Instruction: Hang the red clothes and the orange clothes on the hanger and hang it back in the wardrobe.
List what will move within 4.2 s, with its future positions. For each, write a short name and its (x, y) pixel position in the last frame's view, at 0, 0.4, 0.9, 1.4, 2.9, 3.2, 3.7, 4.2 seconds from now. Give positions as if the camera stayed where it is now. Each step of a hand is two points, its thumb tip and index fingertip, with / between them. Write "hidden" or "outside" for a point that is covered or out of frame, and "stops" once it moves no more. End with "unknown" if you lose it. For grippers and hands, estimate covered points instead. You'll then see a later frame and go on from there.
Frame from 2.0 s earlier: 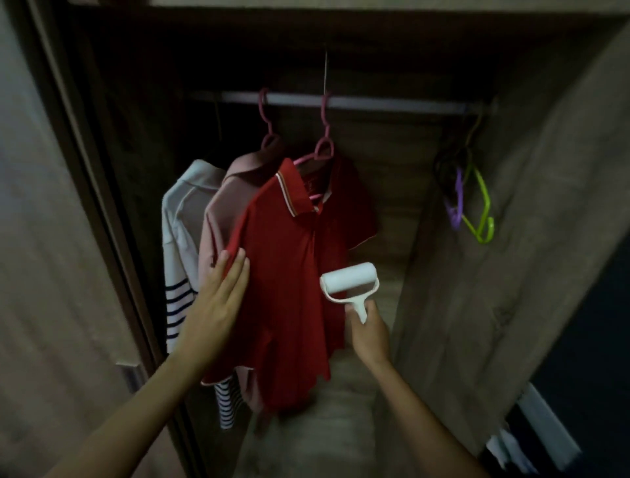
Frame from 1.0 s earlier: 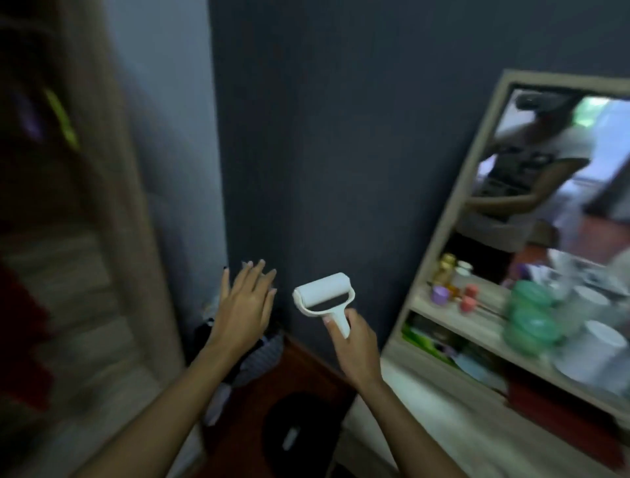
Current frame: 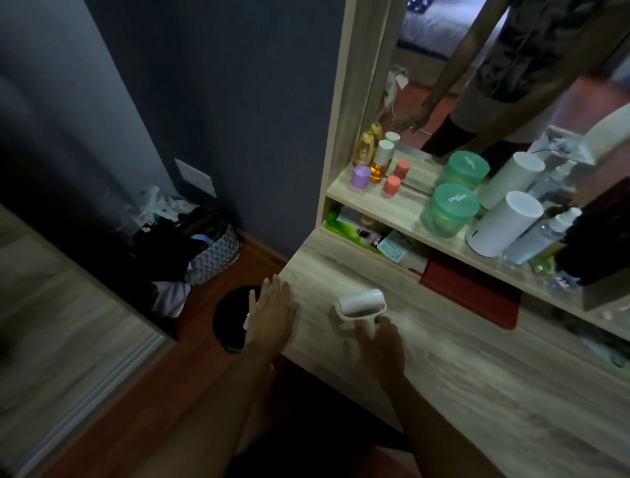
left hand: (295, 298)/(281, 295) (194, 300)/(180, 285) outside unknown
right hand: (359, 321)/(373, 323) (277, 293)/(302, 273) outside unknown

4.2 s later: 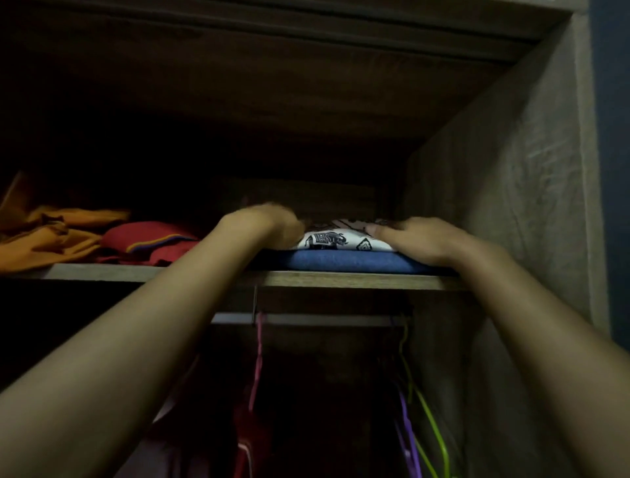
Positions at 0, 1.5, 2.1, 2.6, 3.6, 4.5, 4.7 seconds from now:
folded black-and-white patterned garment: (340, 238) (353, 242) stops
red polo shirt with yellow and blue trim: (150, 242) (141, 240) outside outside hidden hidden hidden
orange T-shirt: (47, 235) (22, 204) outside (45, 238) stops
left hand: (306, 225)/(294, 244) (103, 227)/(108, 222) (100, 252)/(102, 259) outside/(81, 293) outside unknown
right hand: (364, 221)/(379, 229) (123, 239)/(137, 224) (16, 274)/(42, 216) (112, 349)/(155, 329) outside outside outside

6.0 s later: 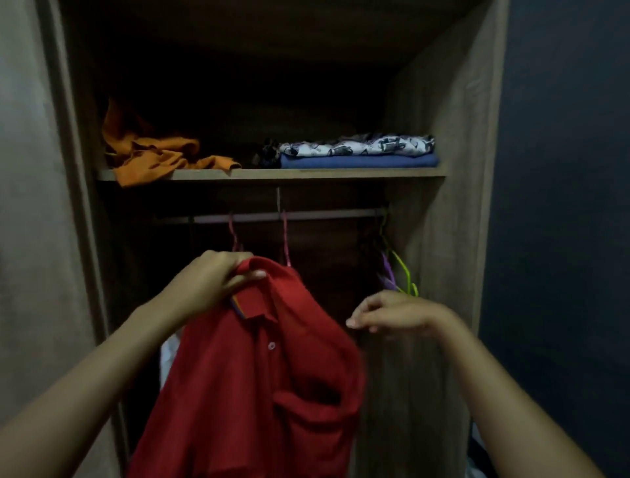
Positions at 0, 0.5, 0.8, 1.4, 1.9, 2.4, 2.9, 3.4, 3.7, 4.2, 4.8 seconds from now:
red polo shirt with yellow and blue trim: (261, 384) (293, 282) (290, 278) (259, 322) (247, 397) outside (240, 476) (309, 453) (327, 418) (315, 398) (344, 372)
purple plastic hanger: (388, 272) (349, 268) (344, 261) (305, 245) (308, 235) (257, 340) (293, 338) (325, 311) (327, 302) (320, 285) (354, 263)
left hand: (269, 274)/(251, 283) (277, 250)/(259, 248) (277, 251)/(262, 255) (237, 247)/(235, 255) (228, 296)/(250, 286) (164, 299)/(197, 296) (194, 284)/(194, 289) (269, 323)/(260, 311) (233, 295)/(243, 306) (277, 319)/(267, 332) (285, 293)/(282, 273)
right hand: (344, 326)/(353, 329) (350, 249)/(355, 253) (355, 242)/(352, 242) (316, 227)/(311, 241) (323, 256)/(313, 266) (305, 317)/(295, 338) (298, 321)/(303, 326) (326, 277)/(328, 287) (324, 275)/(329, 289) (322, 277)/(331, 275) (339, 293)/(337, 306)

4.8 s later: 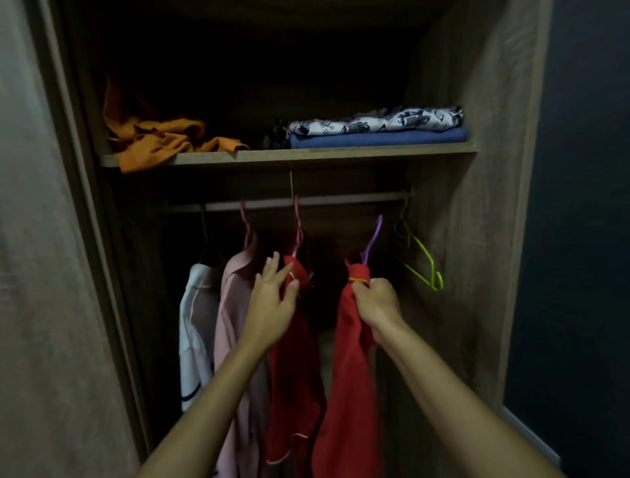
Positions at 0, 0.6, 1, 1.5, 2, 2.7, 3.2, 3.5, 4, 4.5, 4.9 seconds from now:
red polo shirt with yellow and blue trim: (350, 384) (346, 325) (353, 350) stops
purple plastic hanger: (369, 251) (335, 212) (336, 205) stops
orange T-shirt: (157, 139) (157, 139) (157, 139) (157, 139) (166, 119) (199, 286) (267, 389) (226, 447) (286, 388) (323, 374) (338, 367)
left hand: (295, 283)/(292, 262) (279, 310)/(283, 266) (284, 309)/(293, 267) (246, 213)/(244, 163) (195, 131)/(170, 112) (191, 250)/(202, 223) (145, 257)/(159, 265) (241, 258)/(242, 263) (257, 237)/(261, 233) (239, 259)/(249, 260) (256, 245)/(271, 240)
right hand: (353, 284)/(351, 297) (337, 244)/(337, 247) (352, 295)/(353, 251) (276, 203)/(280, 150) (192, 136)/(193, 114) (232, 275)/(228, 252) (279, 298)/(281, 324) (266, 303)/(259, 275) (311, 267)/(315, 258) (368, 275)/(355, 270) (403, 243)/(388, 253)

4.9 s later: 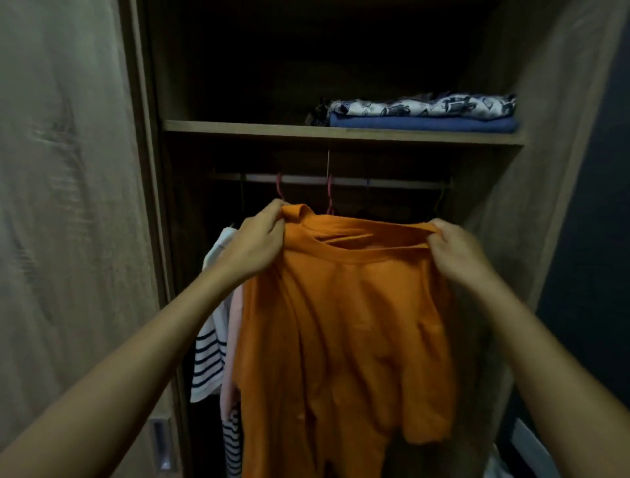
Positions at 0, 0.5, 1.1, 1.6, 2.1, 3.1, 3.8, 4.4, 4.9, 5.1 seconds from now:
orange T-shirt: (345, 335) (325, 344) (302, 318) (314, 302) (301, 333) (276, 382) (274, 369) (284, 389) (302, 394) (301, 398)
lime green hanger: (448, 251) (448, 251) (417, 248) (420, 241) (400, 243) (364, 216) (306, 270) (348, 303) (311, 307) (337, 292)
left hand: (285, 214)/(299, 211) (319, 207)/(312, 218) (320, 224)/(314, 232) (313, 230)/(310, 232) (305, 243)/(304, 240) (293, 265)/(297, 269) (270, 259)/(278, 268) (219, 269)/(226, 264) (289, 289)/(284, 285) (270, 301)/(272, 301)
right hand: (427, 231)/(411, 239) (405, 250)/(406, 254) (415, 229)/(431, 232) (416, 214)/(408, 216) (395, 218)/(394, 225) (404, 221)/(386, 233) (363, 273)/(346, 289) (369, 277)/(369, 299) (298, 282)/(309, 298) (345, 245)/(350, 267)

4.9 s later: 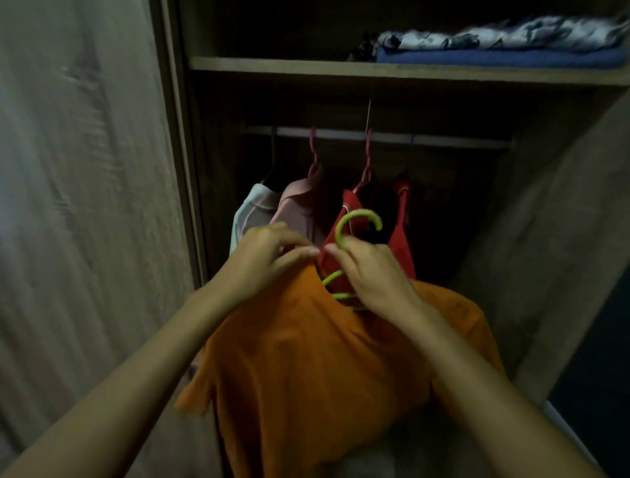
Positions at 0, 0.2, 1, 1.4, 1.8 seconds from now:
orange T-shirt: (330, 360) (328, 363) (415, 377) (478, 315) (457, 283)
lime green hanger: (343, 271) (373, 257) (488, 251) (496, 222) (466, 167)
left hand: (320, 250)/(314, 246) (299, 262)/(300, 262) (446, 310)/(454, 308) (445, 229)/(431, 199) (407, 236)/(416, 205)
right hand: (329, 244)/(341, 261) (385, 205)/(389, 231) (438, 274)/(432, 281) (491, 253)/(477, 251) (463, 193)/(458, 195)

